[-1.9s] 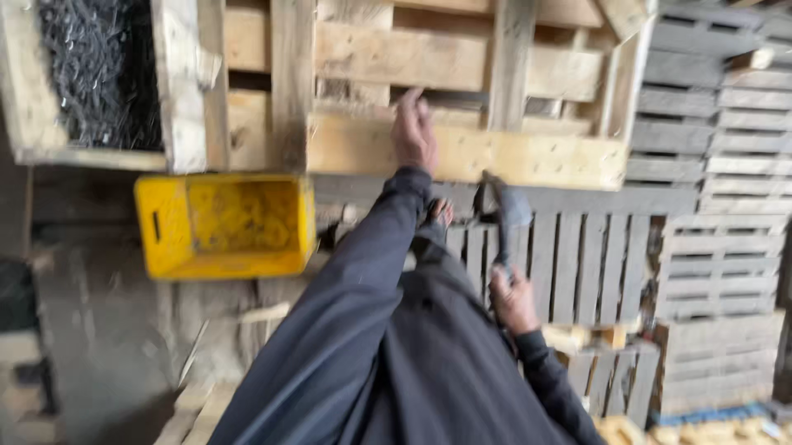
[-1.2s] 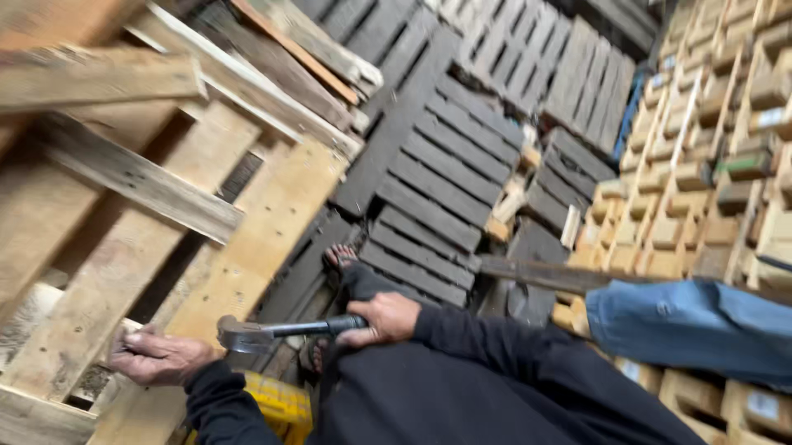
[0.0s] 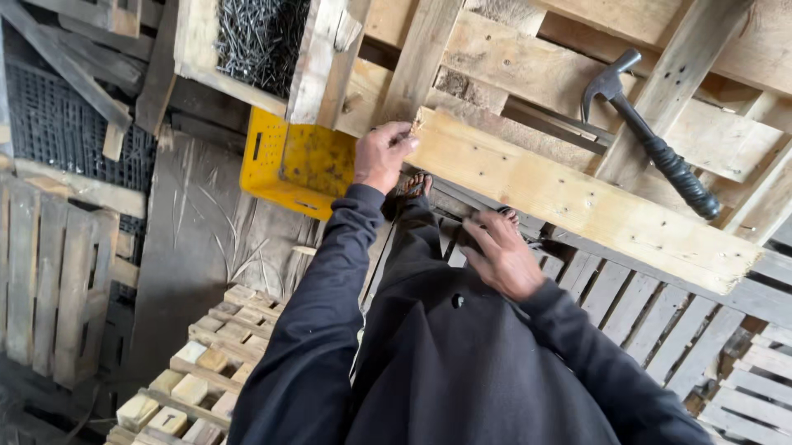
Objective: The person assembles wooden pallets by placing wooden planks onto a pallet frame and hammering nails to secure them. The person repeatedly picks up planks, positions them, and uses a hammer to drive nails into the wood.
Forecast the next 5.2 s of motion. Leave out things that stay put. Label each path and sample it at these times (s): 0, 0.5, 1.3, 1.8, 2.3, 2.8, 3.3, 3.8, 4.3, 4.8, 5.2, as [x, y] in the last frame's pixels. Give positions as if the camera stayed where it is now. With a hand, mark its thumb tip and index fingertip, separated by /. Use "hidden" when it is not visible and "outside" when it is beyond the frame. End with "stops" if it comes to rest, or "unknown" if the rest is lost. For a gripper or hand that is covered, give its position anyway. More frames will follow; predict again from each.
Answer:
pale wooden plank with blocks attached: [575, 200] [568, 213] [556, 183] [547, 173] [537, 153] [561, 148] [560, 156] [551, 159] [555, 183] [543, 182] [543, 181]
cracked brown wooden block: hidden hidden hidden hidden [452, 155] [454, 147] [444, 156] [473, 167] hidden hidden hidden
left hand: [412, 143]/[406, 129] [416, 147]/[419, 134] [407, 153]/[423, 92] [429, 133]/[415, 92] [423, 170]/[417, 124] [436, 166]/[435, 120] [426, 169]/[427, 126] [420, 164]/[424, 125] [419, 161]/[425, 123] [418, 153]/[411, 125] [413, 152]/[427, 114]
right hand: [480, 249]/[481, 215] [445, 161]/[462, 125] [438, 169]/[435, 137] [444, 156]/[425, 139] [440, 160]/[465, 130] [424, 165]/[492, 136] [440, 193]/[478, 144] [436, 190]/[501, 171] [464, 168]/[456, 151] [441, 155]/[433, 137] [428, 160]/[430, 132]

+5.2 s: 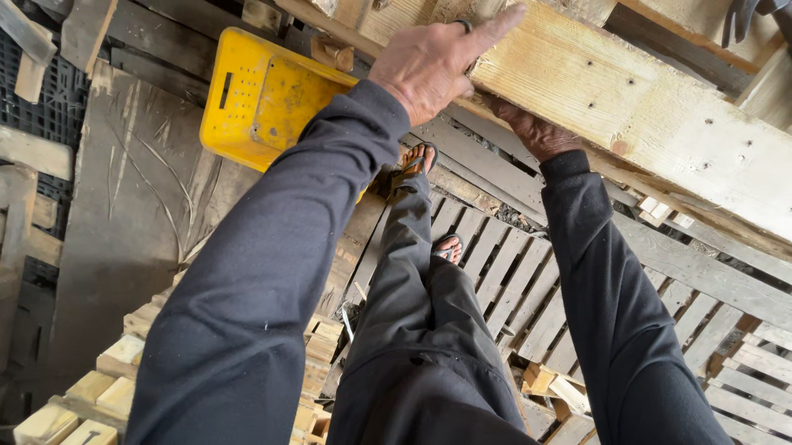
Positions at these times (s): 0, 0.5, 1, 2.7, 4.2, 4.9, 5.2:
claw hammer with black grip: [765, 17] [765, 17] [765, 17] [765, 17] [606, 178] [639, 152] hidden
pale wooden plank with blocks attached: [656, 124] [659, 119] [662, 116] [705, 144] stops
handful of nails: hidden hidden hidden [500, 115] [515, 53] [533, 54] hidden
left hand: [471, 77]/[516, 5] [482, 85]/[513, 32] [476, 86]/[504, 37] [491, 87]/[498, 85] [547, 44]/[544, 31] [551, 52]/[549, 46] outside
right hand: [483, 95]/[492, 55] [477, 98]/[481, 57] [482, 96]/[480, 65] [728, 161]/[761, 109] [586, 222]/[575, 228] [612, 216]/[597, 231] outside

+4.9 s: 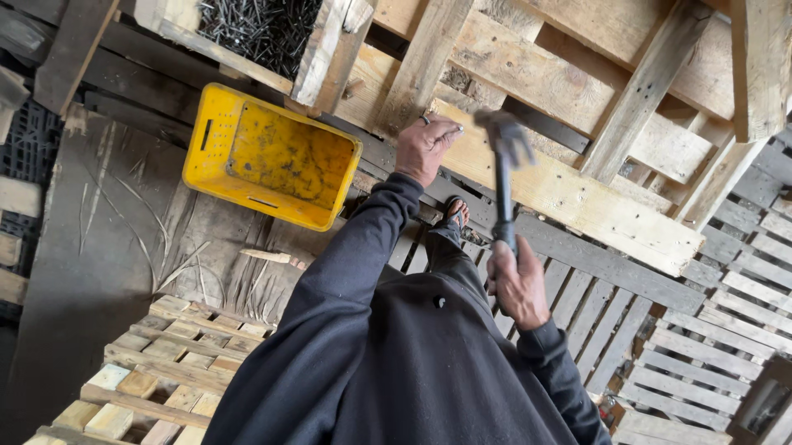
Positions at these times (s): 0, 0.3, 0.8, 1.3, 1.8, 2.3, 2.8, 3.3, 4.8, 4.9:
claw hammer with black grip: [505, 204] [711, 343] [744, 296] [791, 236] [596, 204] [472, 200] [487, 215] [496, 218] [604, 271] [495, 202]
left hand: [460, 130]/[458, 126] [414, 88]/[413, 79] [408, 93]/[399, 100] [399, 97]/[394, 91] [393, 94]/[387, 104] [403, 77]/[399, 78] [407, 138]/[406, 134] [414, 135]/[414, 130] [442, 170]/[397, 120] [456, 167]/[402, 121]
right hand: [498, 242]/[495, 251] [629, 339]/[606, 281] [783, 343]/[737, 318] outside [537, 252]/[532, 231] [467, 239]/[471, 242] [479, 256]/[480, 251] [482, 256]/[481, 261] [513, 264]/[511, 248] [496, 242]/[498, 238]

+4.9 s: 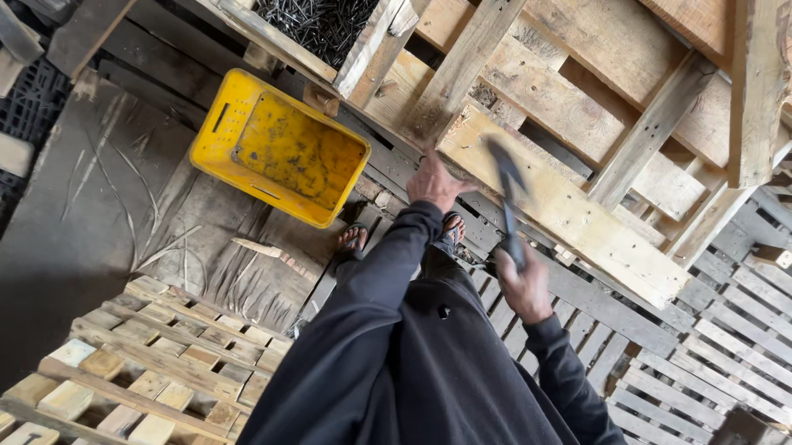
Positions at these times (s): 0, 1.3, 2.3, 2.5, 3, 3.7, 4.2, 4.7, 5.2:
claw hammer with black grip: [510, 216] [647, 264] [579, 111] [622, 65] [643, 61] [643, 61] hidden hidden hidden
pale wooden plank with blocks attached: [559, 210] [559, 210] [559, 210] [559, 210] [551, 202] [395, 273] [214, 342] [228, 436] outside
left hand: [471, 182]/[425, 132] [476, 175]/[437, 136] [466, 166]/[429, 136] [461, 167]/[420, 140] [477, 147]/[479, 177] [314, 232]/[325, 244] [134, 443]/[146, 415] outside outside
right hand: [505, 255]/[506, 252] [636, 248]/[633, 243] [584, 162]/[599, 161] [640, 108]/[663, 97] [593, 200]/[598, 193] [486, 285]/[488, 263] [279, 269]/[280, 247] [214, 350]/[242, 341] outside

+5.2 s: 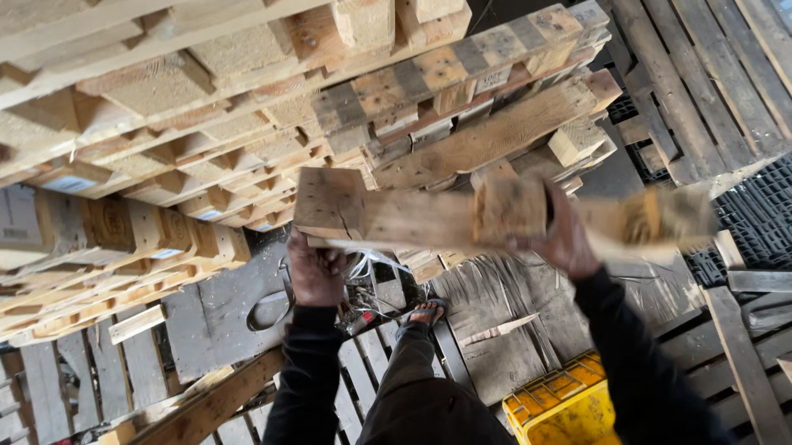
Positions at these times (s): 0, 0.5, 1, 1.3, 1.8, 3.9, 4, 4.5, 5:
pale wooden plank with blocks attached: [501, 220] [464, 84] [461, 88] [456, 96] [462, 86] [462, 77] [462, 77] hidden hidden
cracked brown wooden block: [330, 204] [320, 85] [320, 88] [322, 87] [335, 81] [385, 81] [385, 81] hidden hidden
left hand: [286, 235]/[320, 233] [330, 145]/[313, 124] [349, 146]/[328, 138] [355, 145]/[330, 140] [351, 136]/[321, 134] [467, 210]/[466, 214] [500, 252]/[504, 262] outside outside
right hand: [507, 243]/[538, 176] [460, 93]/[481, 48] [441, 96]/[485, 65] [434, 101]/[489, 61] [449, 86]/[503, 48] [537, 392]/[527, 391] [531, 387]/[521, 385] outside outside

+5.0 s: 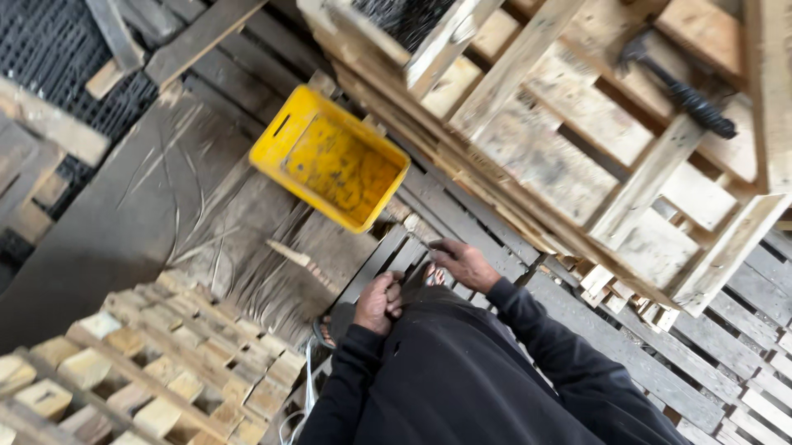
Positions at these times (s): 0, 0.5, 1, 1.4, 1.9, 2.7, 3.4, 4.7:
speckled wooden block: hidden outside outside [632, 6] [575, 209] [550, 173] [557, 168] [557, 168]
orange-tan wooden block: hidden outside outside outside [527, 167] [510, 155] [505, 142] [505, 142]
left hand: [389, 271]/[399, 276] [495, 105]/[487, 52] [525, 3]/outside outside [501, 199]/[507, 147] [484, 184]/[500, 120] [551, 190]/[533, 182] [559, 178]/[559, 156]
right hand: [434, 255]/[431, 245] [520, 191]/[543, 155] [585, 52]/[662, 13] [581, 58]/[647, 20] [563, 252]/[583, 212] [528, 211]/[551, 169] [602, 2]/outside [569, 248]/[613, 226]

